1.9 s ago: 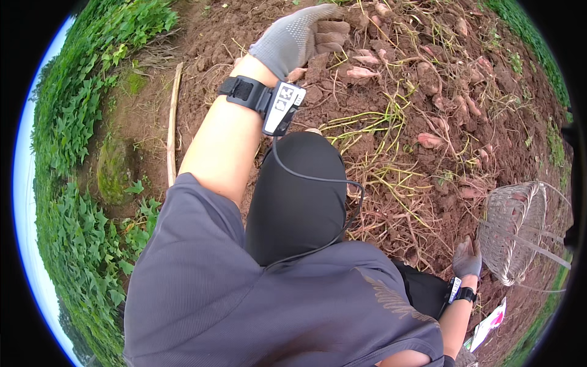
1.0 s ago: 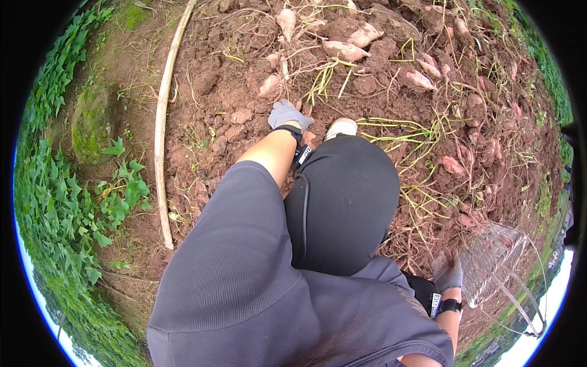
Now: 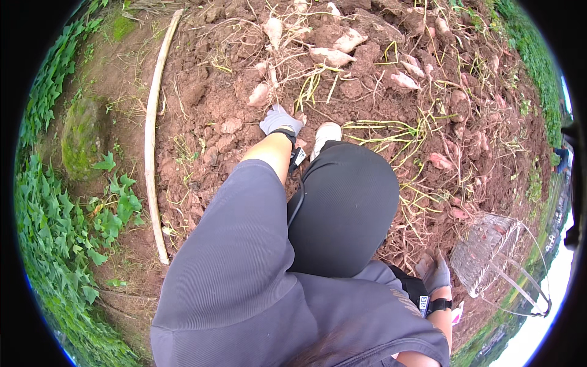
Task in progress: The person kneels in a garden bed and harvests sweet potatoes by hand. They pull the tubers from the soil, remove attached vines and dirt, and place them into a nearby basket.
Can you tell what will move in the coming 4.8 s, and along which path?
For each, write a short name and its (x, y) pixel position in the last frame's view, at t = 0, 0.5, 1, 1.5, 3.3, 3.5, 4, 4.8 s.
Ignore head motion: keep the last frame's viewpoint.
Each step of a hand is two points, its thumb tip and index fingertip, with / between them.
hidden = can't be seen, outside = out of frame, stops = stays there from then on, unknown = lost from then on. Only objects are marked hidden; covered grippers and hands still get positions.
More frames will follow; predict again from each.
small tapered sweet potato with a broken end: hidden hidden (308, 73) (485, 206) (437, 232) (435, 232) (444, 232) (454, 234)
left hand: (306, 121)/(273, 107) (302, 111)/(297, 115) (306, 64)/(317, 70) (494, 200)/(476, 203) (425, 243)/(416, 235) (423, 246)/(414, 234) (441, 243)/(425, 247) (451, 231)/(437, 247)
right hand: (439, 251)/(428, 251) (432, 248)/(424, 250) (435, 247)/(424, 243) (452, 250)/(442, 236) (445, 235)/(437, 224) (444, 235)/(436, 224) (452, 237)/(441, 228) (460, 238)/(446, 223)

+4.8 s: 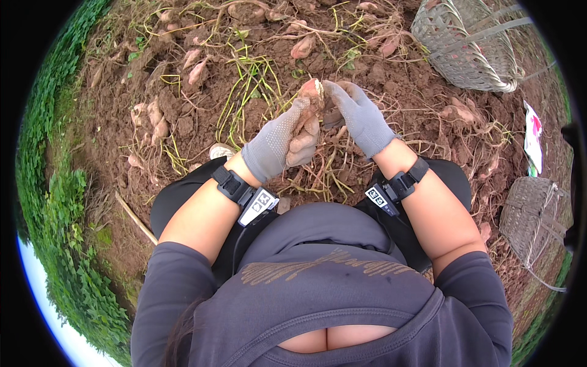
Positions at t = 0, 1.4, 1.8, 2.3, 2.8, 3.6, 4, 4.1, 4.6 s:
small tapered sweet potato with a broken end: (311, 96) (324, 102) (330, 105) (330, 107) (338, 91) (511, 67) hidden hidden hidden
left hand: (304, 101)/(312, 133) (309, 107)/(319, 122) (324, 131)/(315, 128) (325, 131)/(321, 130) (322, 114)/(313, 139) (284, 98)/(293, 101) (253, 70)/(262, 78) (202, 59)/(216, 64) (158, 183)/(164, 183)
right hand: (331, 85)/(326, 89) (311, 115)/(319, 84) (326, 93)/(338, 83) (313, 118)/(326, 97) (336, 91)/(340, 71) (516, 73)/(510, 71) (435, 74)/(426, 78) (429, 73)/(418, 76) (439, 87)/(430, 93)

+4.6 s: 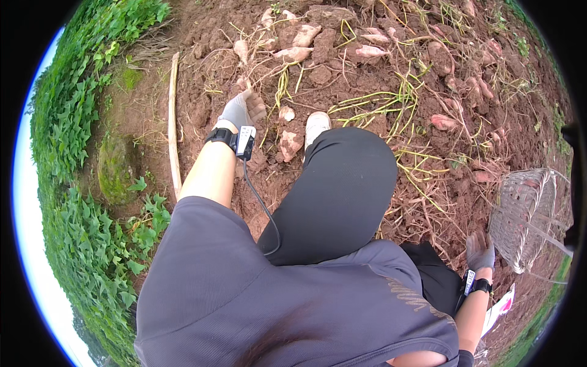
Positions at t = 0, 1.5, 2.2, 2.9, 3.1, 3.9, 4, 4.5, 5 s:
large sweet potato with a white cut face: (290, 145) (292, 143) (417, 48) (455, 216) (469, 215) (463, 206) (462, 208) (464, 219) (467, 221)
left hand: (251, 90)/(256, 96) (299, 131)/(279, 130) outside (453, 164)/(444, 175) (460, 172)/(458, 187) (434, 204)/(432, 180) (432, 206)/(431, 181) (436, 220)/(440, 179) (443, 201)/(445, 185)
right hand: (489, 234)/(480, 231) (451, 231)/(442, 232) (466, 200)/(458, 193) (462, 191)/(454, 181) (473, 189)/(466, 180) (470, 188)/(464, 181) (463, 187)/(456, 183) (466, 192)/(456, 181) (470, 192)/(455, 187)

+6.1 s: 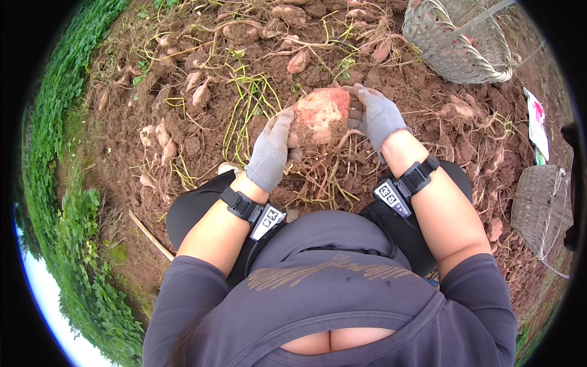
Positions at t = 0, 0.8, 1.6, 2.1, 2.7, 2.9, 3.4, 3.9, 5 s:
large sweet potato with a white cut face: (321, 117) (314, 125) (305, 127) (299, 115) (298, 116) (302, 123) (321, 131) (310, 131) (309, 135)
left hand: (287, 113)/(298, 112) (305, 119)/(315, 117) (285, 108)/(303, 107) (289, 114)/(299, 103) (285, 110)/(299, 104) (280, 107)/(297, 100) (297, 108)/(326, 111) (281, 113)/(325, 110) (274, 104)/(314, 103)
right hand: (357, 85)/(344, 89) (337, 98)/(336, 102) (314, 120)/(322, 100) (300, 139)/(315, 135) (301, 141)/(326, 130) (319, 108)/(326, 110) (310, 115)/(326, 93) (307, 115)/(322, 93) (330, 101)/(336, 108)

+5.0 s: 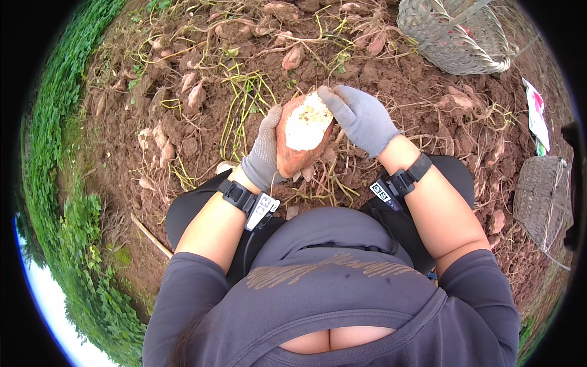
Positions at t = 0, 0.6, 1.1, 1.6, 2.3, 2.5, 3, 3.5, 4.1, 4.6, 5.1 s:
large sweet potato with a white cut face: (304, 131) (302, 129) (302, 128) (305, 125) (297, 122) (295, 122) (303, 125) (301, 119) (304, 115) (318, 128) (317, 136)
left hand: (267, 101)/(308, 98) (274, 101)/(310, 95) (267, 103)/(307, 96) (282, 105)/(309, 104) (267, 103)/(315, 107) (269, 104)/(315, 111) (275, 104)/(318, 111) (277, 106)/(313, 104) (278, 108)/(311, 105) (294, 113)/(318, 113) (300, 115)/(325, 114)
right hand: (323, 96)/(330, 103) (329, 88)/(324, 102) (327, 90)/(328, 102) (309, 114)/(319, 102) (317, 91)/(315, 85) (323, 90)/(323, 97) (307, 101)/(319, 91) (301, 122)/(315, 82) (297, 154)/(300, 88) (325, 91)/(330, 80) (318, 98)/(322, 83)

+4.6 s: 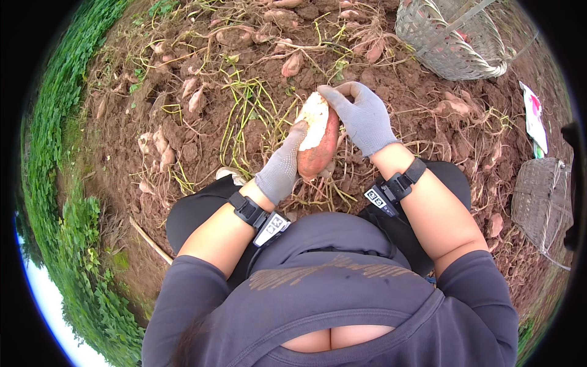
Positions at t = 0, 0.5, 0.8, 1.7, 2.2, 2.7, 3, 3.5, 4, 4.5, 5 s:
large sweet potato with a white cut face: (316, 135) (316, 143) (323, 148) (475, 75) hidden hidden hidden hidden hidden hidden hidden
small stubby sweet potato piece: hidden hidden hidden hidden hidden (203, 194) (203, 194) (210, 186) (132, 159) (298, 128) (319, 117)
left hand: (294, 120)/(317, 120) (300, 123)/(324, 122) (309, 132)/(333, 124) (299, 112)/(309, 115) (260, 79)/(281, 81) (125, 180)/(133, 178) (192, 191)/(197, 197) (213, 182)/(217, 190) (135, 152)/(149, 149) (282, 97)/(312, 124) (314, 125)/(310, 137)
right hand: (324, 99)/(328, 88) (317, 106)/(321, 91) (340, 86)/(331, 87) (489, 70)/(484, 74) (430, 74)/(420, 75) (428, 86)/(418, 92) (412, 88)/(405, 97) (384, 109)/(380, 119) (338, 118)/(337, 122) (301, 130)/(302, 110) (314, 122)/(330, 123)

